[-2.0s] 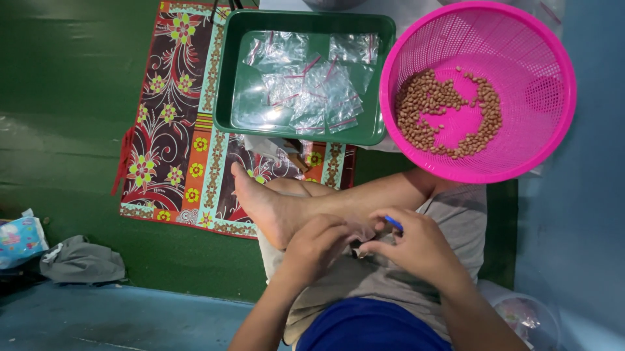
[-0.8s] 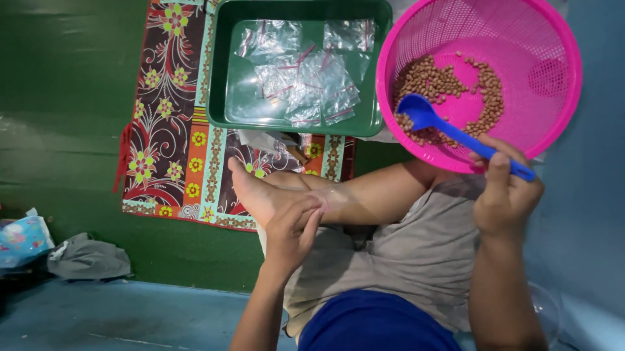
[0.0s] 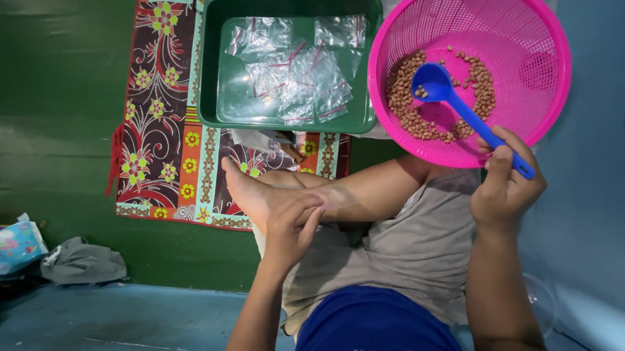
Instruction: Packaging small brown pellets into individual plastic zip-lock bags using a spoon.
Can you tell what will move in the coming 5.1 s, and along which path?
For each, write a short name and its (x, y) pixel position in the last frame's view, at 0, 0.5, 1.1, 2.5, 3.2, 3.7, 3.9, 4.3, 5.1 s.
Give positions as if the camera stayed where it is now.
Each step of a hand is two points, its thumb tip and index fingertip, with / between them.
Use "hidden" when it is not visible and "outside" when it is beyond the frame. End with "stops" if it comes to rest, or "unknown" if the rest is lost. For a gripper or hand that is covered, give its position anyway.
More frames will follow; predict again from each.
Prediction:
blue plastic spoon: (467, 114) (469, 115) (472, 127) (401, 163) (360, 188) (401, 206) (420, 232) (390, 225) (392, 225)
small clear zip-lock bag: (331, 200) (330, 199) (330, 201) (325, 178) (311, 173) (315, 176) (318, 192) (351, 223) (350, 222)
left hand: (320, 210)/(319, 203) (320, 210)/(319, 203) (317, 209)/(316, 202) (318, 183)/(308, 176) (321, 174)/(303, 173) (313, 180)/(313, 173) (335, 205)/(327, 202) (345, 225)/(345, 222) (344, 228)/(339, 219)
right hand: (503, 147)/(497, 130) (503, 152)/(498, 132) (524, 158)/(511, 142) (463, 192)/(445, 171) (407, 237)/(392, 213) (484, 283)/(444, 242) (422, 217)/(402, 212) (359, 226)/(358, 221) (404, 202)/(405, 203)

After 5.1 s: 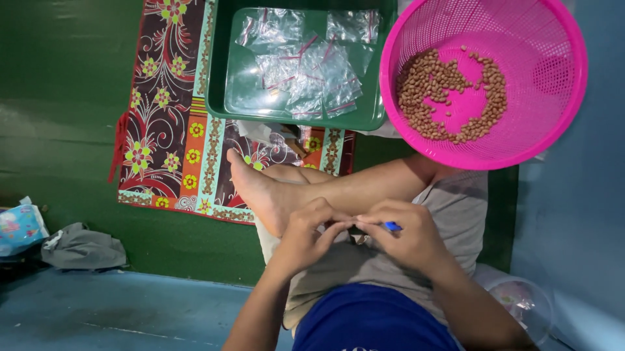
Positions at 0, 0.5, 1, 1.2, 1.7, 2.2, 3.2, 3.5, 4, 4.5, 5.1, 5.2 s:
blue plastic spoon: (394, 227) (478, 219) (531, 73) (407, 182) (437, 206) (444, 215) (440, 216) (438, 217) (438, 215) (403, 203) (401, 210) (406, 207)
small clear zip-lock bag: (353, 221) (487, 160) hidden hidden hidden hidden hidden hidden hidden hidden hidden hidden
small clear zip-lock bag: hidden hidden hidden hidden hidden hidden hidden (311, 86) (309, 91) (322, 176) (351, 211) (354, 207)
left hand: (346, 227)/(342, 218) (343, 206)/(329, 190) (348, 199)/(323, 180) (347, 201)/(322, 183) (360, 180)/(338, 186) (364, 197)/(343, 180) (312, 107)/(303, 75) (306, 101)/(307, 93) (313, 100)/(299, 90) (332, 184)/(326, 174) (341, 219)/(343, 213) (341, 214)/(341, 209)
right hand: (408, 204)/(408, 205) (558, 244)/(548, 246) (496, 60)/outside (380, 188)/(374, 156) (360, 208)/(379, 222) (363, 208)/(383, 223) (365, 207)/(382, 223) (363, 207)/(379, 225) (363, 205)/(379, 224) (369, 215)/(373, 184) (360, 213)/(361, 204) (362, 202)/(380, 182)

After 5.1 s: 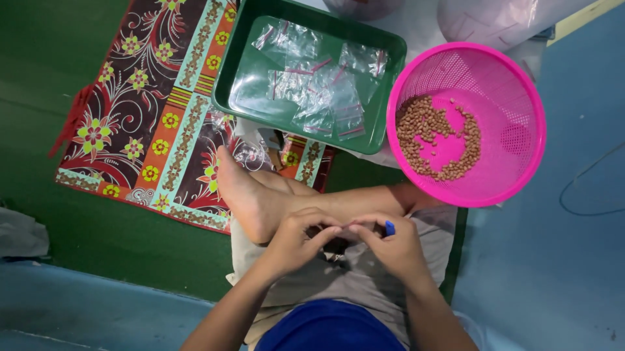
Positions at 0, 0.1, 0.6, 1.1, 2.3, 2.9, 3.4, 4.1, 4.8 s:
blue plastic spoon: (390, 230) (395, 228) (380, 248) (402, 249) (462, 150) (473, 155) (455, 181) (391, 200) (496, 150)
small clear zip-lock bag: (346, 226) (349, 223) (340, 218) (356, 243) (342, 210) (342, 202) (331, 185) (321, 185) (324, 183)
left hand: (338, 232)/(340, 226) (338, 227)/(338, 223) (346, 245)/(341, 239) (346, 260)/(356, 241) (337, 215)/(342, 208) (333, 208)/(338, 199) (325, 191)/(329, 180) (319, 184)/(315, 178) (318, 191)/(319, 179)
right hand: (352, 229)/(354, 221) (356, 219)/(374, 203) (347, 231)/(348, 225) (361, 242)/(365, 244) (484, 171)/(476, 158) (490, 181)/(489, 168) (499, 221)/(489, 201) (415, 235)/(408, 214) (510, 170)/(511, 157)

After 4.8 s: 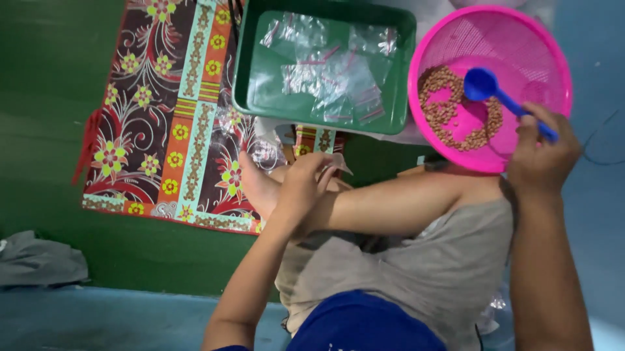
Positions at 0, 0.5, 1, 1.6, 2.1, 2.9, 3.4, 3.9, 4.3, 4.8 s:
blue plastic spoon: (509, 102) (467, 110) (474, 108) (465, 145) (451, 173) (416, 214) (420, 220) (421, 215) outside (455, 156)
small clear zip-lock bag: (337, 163) (351, 169) (353, 170) (357, 154) (355, 148) (382, 208) (384, 209) (382, 218) hidden hidden
left hand: (332, 172)/(332, 160) (345, 172)/(343, 166) (351, 174)/(349, 168) (351, 161)/(342, 154) (347, 157)/(348, 143) (381, 213)/(378, 208) (381, 215)/(378, 210) (377, 219)/(372, 220) (339, 229)/(337, 216) (340, 230)/(335, 226)
right hand: (527, 121)/(526, 107) (484, 124)/(477, 117) (496, 128)/(487, 121) (510, 180)/(499, 163) (506, 222)/(485, 199) (386, 213)/(384, 201) (386, 215)/(388, 208) (389, 218)/(387, 216) outside (393, 147)/(407, 127)

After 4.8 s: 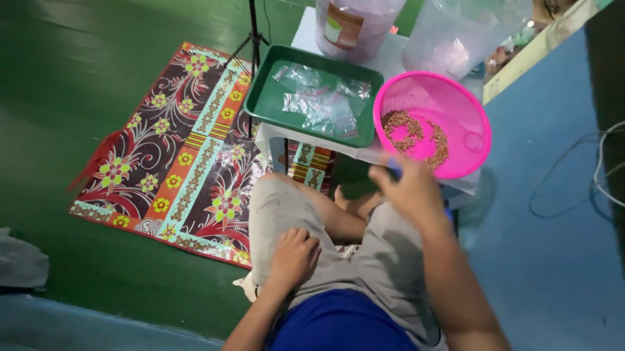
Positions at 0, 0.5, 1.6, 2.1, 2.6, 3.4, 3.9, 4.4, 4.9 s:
blue plastic spoon: (415, 185) (434, 241) (421, 236) (421, 233) (378, 201) (384, 217) (398, 223) (376, 217) (376, 217)
small clear zip-lock bag: hidden hidden (300, 107) (295, 114) (350, 200) (358, 201) (355, 211) (355, 207) (353, 211)
left hand: (320, 249)/(315, 246) (341, 252)/(337, 247) (300, 116)/(289, 107) (300, 114)/(294, 112) (343, 205)/(340, 204) (358, 220)/(354, 215) (347, 207)/(352, 204) (356, 217)/(350, 214) (352, 213)/(354, 211)
right hand: (370, 171)/(382, 161) (412, 244)/(420, 243) (402, 211)/(405, 218) (383, 214)/(386, 210) (357, 208)/(353, 202) (352, 216)/(361, 213) (364, 213)/(372, 217) (358, 216)/(358, 214) (357, 219)/(357, 219)

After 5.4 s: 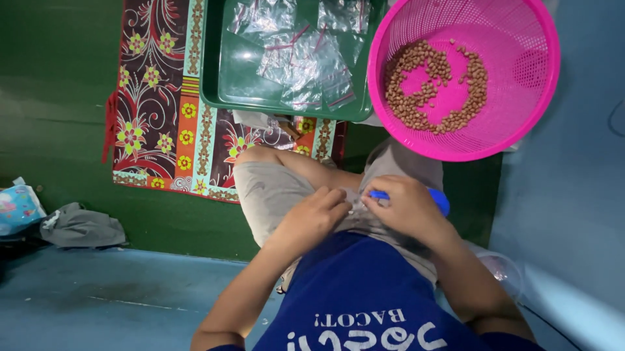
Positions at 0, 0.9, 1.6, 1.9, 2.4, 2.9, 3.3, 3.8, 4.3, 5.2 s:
blue plastic spoon: (410, 199) (442, 118) (449, 118) (440, 121) (453, 119) (368, 166) (361, 173) (378, 175) (391, 182) (382, 187)
small clear zip-lock bag: (355, 200) (335, 183) (328, 176) (331, 178) (327, 175) (312, 152) (308, 149) (356, 178) (352, 180) (351, 188)
left hand: (346, 210)/(343, 209) (327, 187)/(329, 181) (322, 179)/(323, 173) (325, 181)/(326, 176) (317, 179)/(318, 171) (314, 157)/(303, 150) (308, 154)/(298, 149) (341, 188)/(342, 187) (344, 188)/(346, 176) (345, 194)/(338, 193)
right hand: (368, 202)/(370, 197) (451, 137)/(449, 121) (466, 135)/(458, 121) (461, 135)/(450, 123) (482, 139)/(475, 126) (396, 204)/(386, 181) (383, 220)/(378, 195) (355, 186)/(354, 161) (359, 182)/(359, 178) (355, 192)/(355, 190)

